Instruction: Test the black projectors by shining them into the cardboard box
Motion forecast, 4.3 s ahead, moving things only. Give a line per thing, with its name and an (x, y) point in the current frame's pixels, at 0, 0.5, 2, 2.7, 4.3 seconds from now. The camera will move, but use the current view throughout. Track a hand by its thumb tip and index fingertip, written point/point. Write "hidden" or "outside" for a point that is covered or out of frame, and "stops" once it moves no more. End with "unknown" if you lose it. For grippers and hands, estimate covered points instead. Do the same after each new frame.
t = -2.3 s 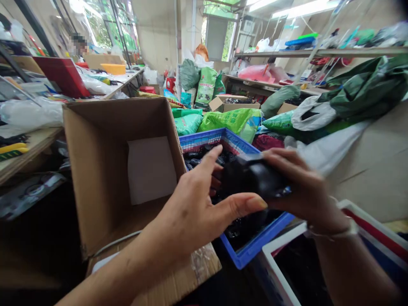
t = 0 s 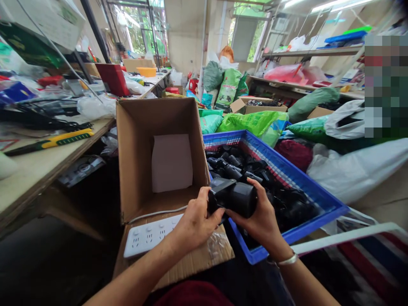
black projector with cord: (235, 198) (234, 166) (141, 169) (136, 183) (154, 187)
left hand: (224, 209)/(218, 196) (202, 185)/(193, 173) (137, 182)/(134, 178) (125, 193)/(125, 184) (132, 201)/(130, 191)
right hand: (229, 209)/(246, 178) (236, 229)/(234, 222) (199, 220)/(194, 216) (196, 219)/(193, 217) (195, 214)/(198, 215)

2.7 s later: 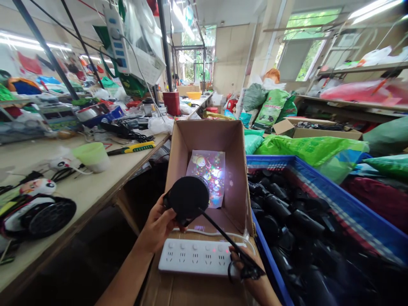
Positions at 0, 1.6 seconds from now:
black projector with cord: (188, 200) (202, 207)
left hand: (180, 208)/(178, 197) (183, 217)/(180, 205)

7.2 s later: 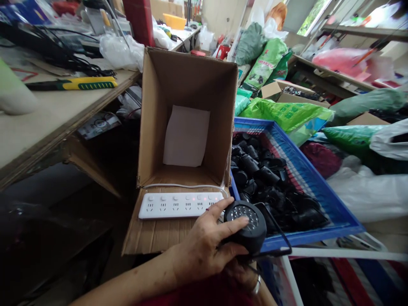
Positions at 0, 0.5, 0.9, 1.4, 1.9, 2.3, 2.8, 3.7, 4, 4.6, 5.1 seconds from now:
black projector with cord: (245, 230) (241, 222) (234, 221) (232, 228) (243, 230) (242, 226) (252, 232) (339, 288) hidden hidden hidden
left hand: (243, 251)/(246, 220) (235, 272)/(229, 199) (226, 252)/(223, 199) (211, 243)/(226, 193) (221, 222)/(229, 210) (224, 199)/(222, 206) (243, 199)/(237, 207) (269, 246)/(253, 212) (233, 230)/(231, 211) (221, 213)/(220, 205) (238, 184)/(246, 201)

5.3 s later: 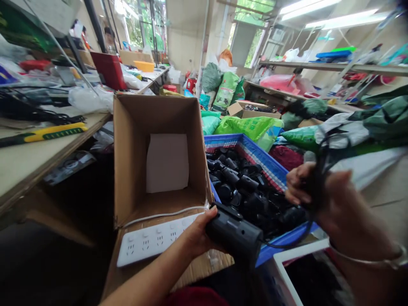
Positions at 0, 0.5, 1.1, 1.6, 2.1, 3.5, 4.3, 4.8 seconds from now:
black projector with cord: (234, 235) (213, 230) (206, 237) (207, 235) (211, 235) (156, 197) (164, 204) (175, 207)
left hand: (212, 204)/(226, 219) (199, 211)/(201, 212) (190, 225)/(188, 233) (188, 239)/(193, 227) (183, 239)/(178, 220) (141, 210)/(134, 199) (144, 215)/(137, 204) (157, 219)/(151, 209)
right hand: (326, 177)/(296, 179) (216, 246)/(224, 220) (213, 247)/(219, 225) (236, 222)/(224, 220) (220, 223)/(219, 222) (199, 227)/(194, 226) (194, 225)/(193, 226) (202, 212)/(200, 213)

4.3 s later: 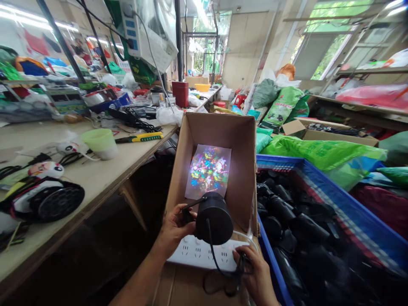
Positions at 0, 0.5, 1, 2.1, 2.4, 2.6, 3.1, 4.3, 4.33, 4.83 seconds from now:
black projector with cord: (214, 218) (223, 225) (248, 258) (256, 277) (266, 280) (262, 269) outside outside outside outside
left hand: (196, 222)/(189, 209) (205, 231)/(199, 218) (232, 278)/(234, 258) (255, 273)/(244, 238) outside/(277, 275) outside/(272, 262) outside outside/(292, 285) outside/(296, 288) outside
right hand: (235, 254)/(233, 254) (249, 242)/(245, 243) (253, 283)/(264, 252) (272, 286)/(254, 303) (270, 300)/outside outside outside outside outside outside

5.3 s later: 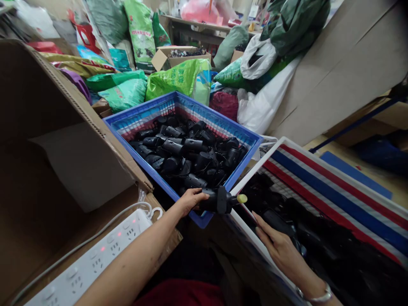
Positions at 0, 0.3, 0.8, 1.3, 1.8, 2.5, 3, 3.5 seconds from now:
black projector with cord: (215, 201) (206, 201) (214, 199) (215, 195) (208, 188) (217, 226) (214, 232) (212, 236)
small mallet with yellow tip: (253, 218) (253, 216) (253, 215) (262, 209) (268, 208) (252, 214) (251, 216) (242, 219)
left hand: (209, 197)/(209, 193) (200, 195)/(200, 194) (209, 193)/(209, 191) (210, 191)/(207, 187) (198, 181)/(200, 189) (207, 246)/(207, 218) (208, 254)/(204, 218) (189, 246)/(205, 246)
right hand: (258, 230)/(252, 212) (259, 228)/(253, 211) (260, 230)/(254, 212) (273, 224)/(267, 208) (265, 220)/(264, 206) (245, 230)/(237, 208) (238, 224)/(237, 211) (235, 249)/(229, 213)

